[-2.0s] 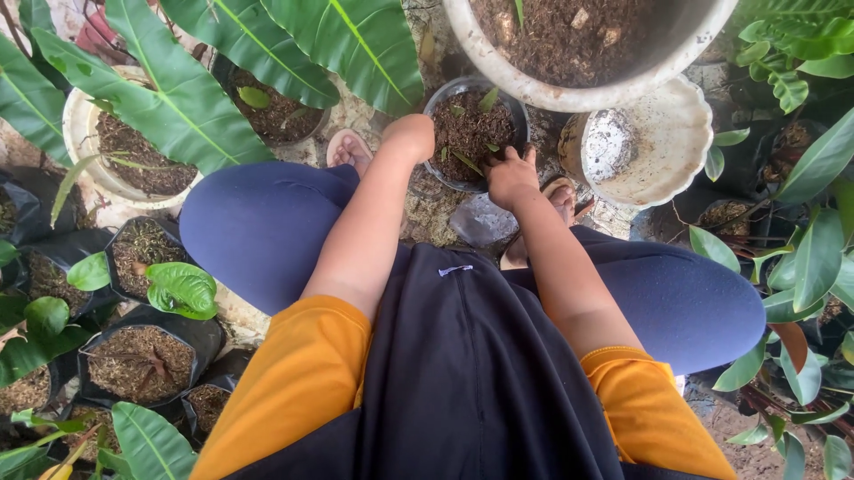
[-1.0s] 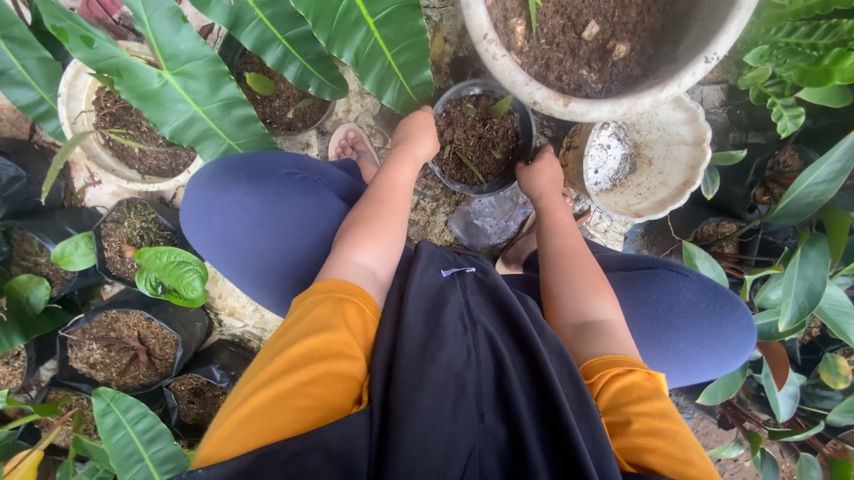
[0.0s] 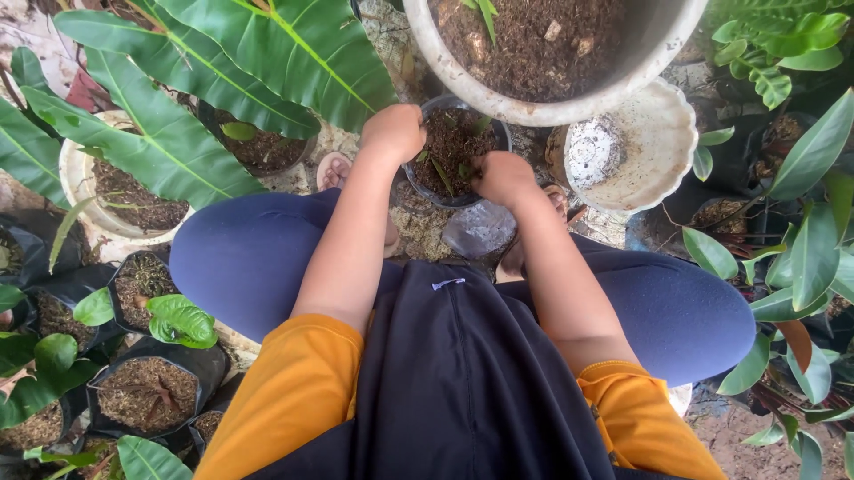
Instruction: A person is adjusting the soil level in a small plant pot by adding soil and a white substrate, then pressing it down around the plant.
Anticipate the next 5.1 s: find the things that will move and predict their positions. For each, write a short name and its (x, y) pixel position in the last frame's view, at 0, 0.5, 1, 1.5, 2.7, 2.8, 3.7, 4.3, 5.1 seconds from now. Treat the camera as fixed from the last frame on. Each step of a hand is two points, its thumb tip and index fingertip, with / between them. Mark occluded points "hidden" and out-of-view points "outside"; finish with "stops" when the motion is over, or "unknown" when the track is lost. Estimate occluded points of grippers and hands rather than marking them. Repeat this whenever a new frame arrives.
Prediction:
long green leaf cutting: hidden outside (493, 2) (518, 61) (469, 75) (469, 74) (449, 20) (461, 36) (478, 11)
left hand: (424, 133)/(418, 130) (453, 85)/(452, 68) (448, 91)/(449, 63) (495, 95)/(498, 48) (468, 112)/(471, 107) (468, 114)/(471, 107) (464, 43)/(469, 42) (471, 51)/(475, 44) (481, 61)/(475, 37)
right hand: (470, 184)/(475, 179) (496, 52)/(488, 35) (515, 25)/(513, 31) (570, 49)/(546, 40) (553, 135)/(545, 122) (549, 131)/(549, 120) (543, 41)/(553, 18) (511, 73)/(526, 37) (513, 86)/(533, 70)

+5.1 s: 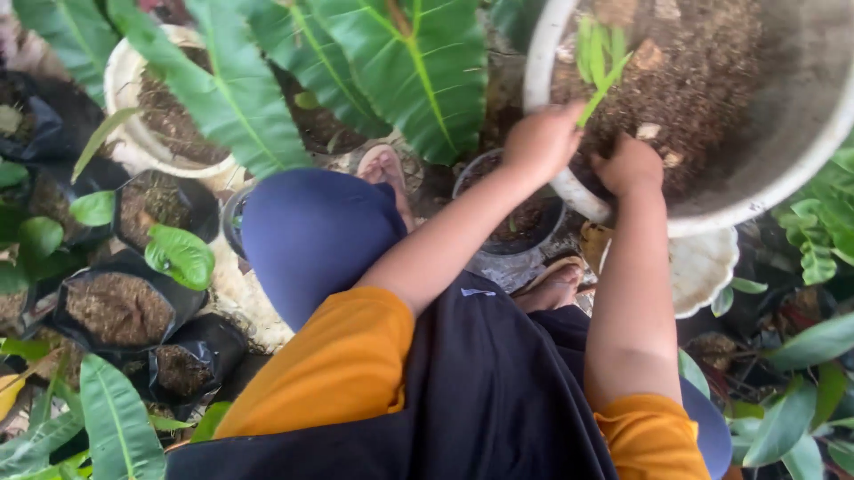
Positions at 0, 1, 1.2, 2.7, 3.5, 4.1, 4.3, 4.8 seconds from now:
white scalloped empty pot: (683, 261) (683, 261) (683, 261) (683, 261) (705, 249) (691, 245) (700, 265) (799, 289)
large white pot of soil: (694, 77) (694, 77) (694, 77) (687, 73) (720, 44) stops
left hand: (579, 135)/(583, 110) (283, 154)/(294, 151) (349, 173)/(356, 182) (378, 155)/(367, 166) (445, 228)/(446, 200) (469, 237)/(474, 206) (494, 219)/(498, 196) (644, 255)/(674, 196)
right hand: (590, 158)/(614, 150) (601, 147)/(610, 139) (603, 150)/(613, 154) (794, 123)/(777, 126) (619, 239)/(634, 235) (624, 256)/(624, 251) (660, 272)/(672, 266) (735, 343)/(762, 345)

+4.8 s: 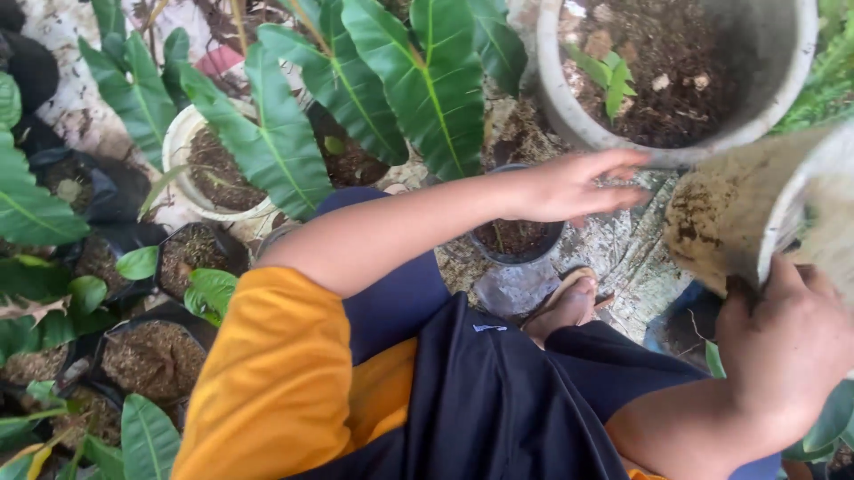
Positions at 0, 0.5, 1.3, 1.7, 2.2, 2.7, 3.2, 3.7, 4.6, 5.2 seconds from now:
small grey-black pot with seedlings: (515, 227) (515, 227) (515, 227) (515, 227) (515, 227) (515, 227) (515, 227) (516, 214) (629, 232) (660, 229)
white scalloped empty pot: (774, 213) (723, 59) outside outside outside outside hidden hidden hidden hidden
left hand: (634, 196)/(650, 156) (594, 81)/(570, 30) (507, 55)/(522, 48) (470, 69)/(476, 44) (462, 102)/(459, 73) (461, 87)/(467, 99) (496, 125)/(498, 136) (512, 180)/(498, 178) (599, 212)/(576, 214) (611, 240)/(599, 237)
right hand: (741, 288)/(766, 285) (620, 162)/(700, 108) (681, 38)/(691, 26) (586, 7)/(587, 13) outside (497, 9)/(503, 18) (511, 140)/(521, 134) (573, 224)/(569, 225) (686, 246)/(687, 244) (730, 258)/(740, 251)

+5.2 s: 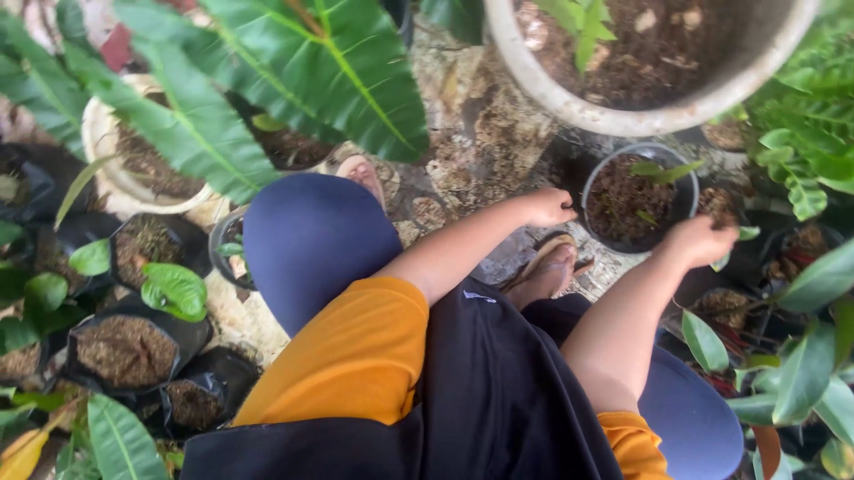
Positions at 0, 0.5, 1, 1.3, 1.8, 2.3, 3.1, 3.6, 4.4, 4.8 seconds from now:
small dark brown pot with seedlings: (287, 137) (287, 137) (284, 128) (294, 130) (380, 122) (490, 181) (488, 181) (489, 181) (501, 185) (501, 185)
clear plastic bag: (504, 259) (504, 259) (504, 259) (504, 259) (504, 259) (504, 259) (504, 259) (504, 259) (480, 257) (464, 271)
left hand: (578, 213)/(568, 208) (339, 149)/(357, 145) (279, 161)/(287, 171) (318, 172)/(295, 171) (391, 162)/(370, 168) (461, 208)/(446, 199) (450, 176)/(439, 155) (447, 175)/(443, 153) (458, 247)/(457, 241) (459, 265)/(469, 242)
right hand: (712, 224)/(724, 215) (690, 142)/(707, 130) (669, 165)/(688, 147) (665, 166)/(682, 149) (556, 162)/(555, 148) (534, 192)/(542, 191) (524, 208)/(538, 204) (509, 221)/(520, 217) (513, 243)/(516, 239) (478, 260)/(462, 248)

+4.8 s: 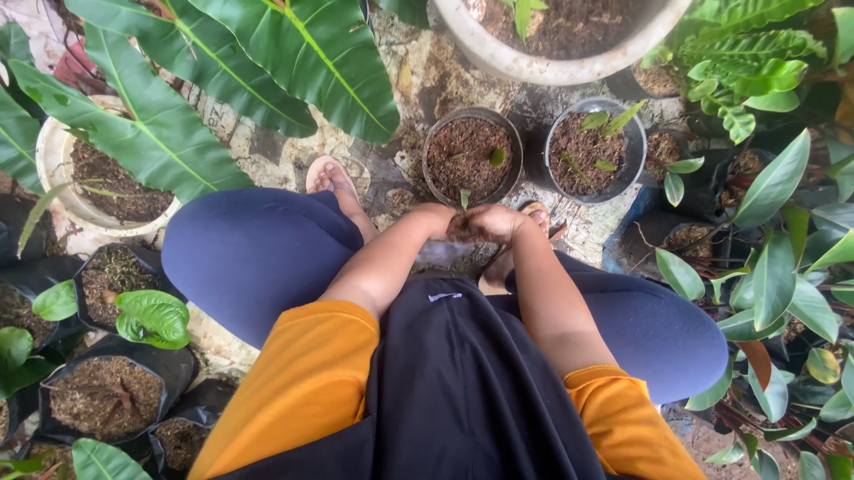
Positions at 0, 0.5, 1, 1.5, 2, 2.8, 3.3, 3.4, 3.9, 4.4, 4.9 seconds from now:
small green leaf cutting: hidden (528, 14) (522, 2) outside outside outside outside outside outside outside (500, 0)
left hand: (448, 245)/(453, 223) (423, 174)/(421, 172) (471, 85)/(473, 38) (471, 71)/(475, 47) (526, 17)/(530, 11) outside outside outside (504, 3)/outside (507, 10)/(511, 6) (508, 12)/(512, 7)
right hand: (466, 233)/(449, 225) (516, 159)/(511, 156) (517, 43)/(524, 21) (529, 0)/outside outside (553, 57)/(559, 37) (550, 42)/(556, 36) (524, 47)/(526, 48) (508, 54)/(530, 23) (500, 74)/(515, 47) (502, 85)/(514, 51)

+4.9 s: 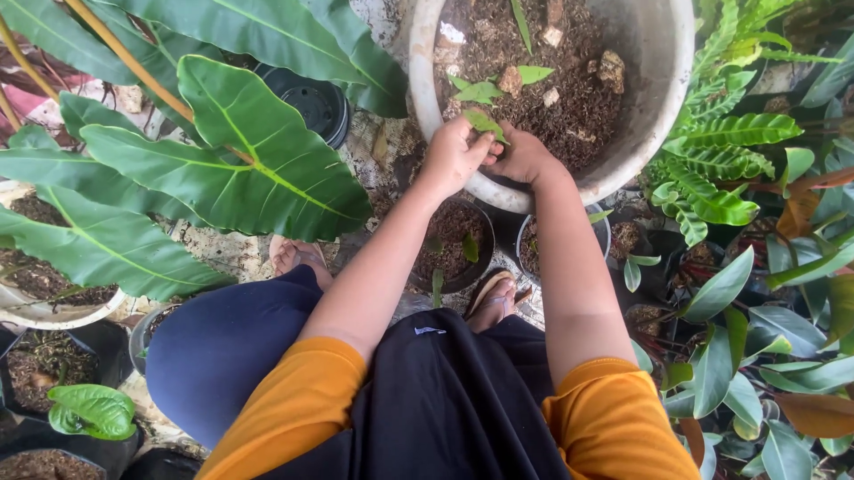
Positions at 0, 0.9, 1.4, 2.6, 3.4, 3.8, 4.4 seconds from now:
small green leaf cutting: (484, 124) (476, 143) (439, 211) (436, 222) (449, 228) (447, 222) (454, 219)
handful of brown soil: hidden (569, 158) (531, 231) (500, 217) (475, 202) (466, 206) (462, 206)
left hand: (491, 132)/(495, 124) (488, 157)/(486, 159) (446, 226)/(448, 212) (439, 226)/(439, 220) (441, 225)/(451, 222) (441, 218)/(450, 218) (446, 219)/(453, 218)
right hand: (480, 174)/(493, 140) (592, 134)/(592, 123) (548, 216)/(552, 193) (490, 220)/(516, 211) (473, 210)/(478, 195) (466, 214)/(470, 200) (462, 215)/(464, 204)

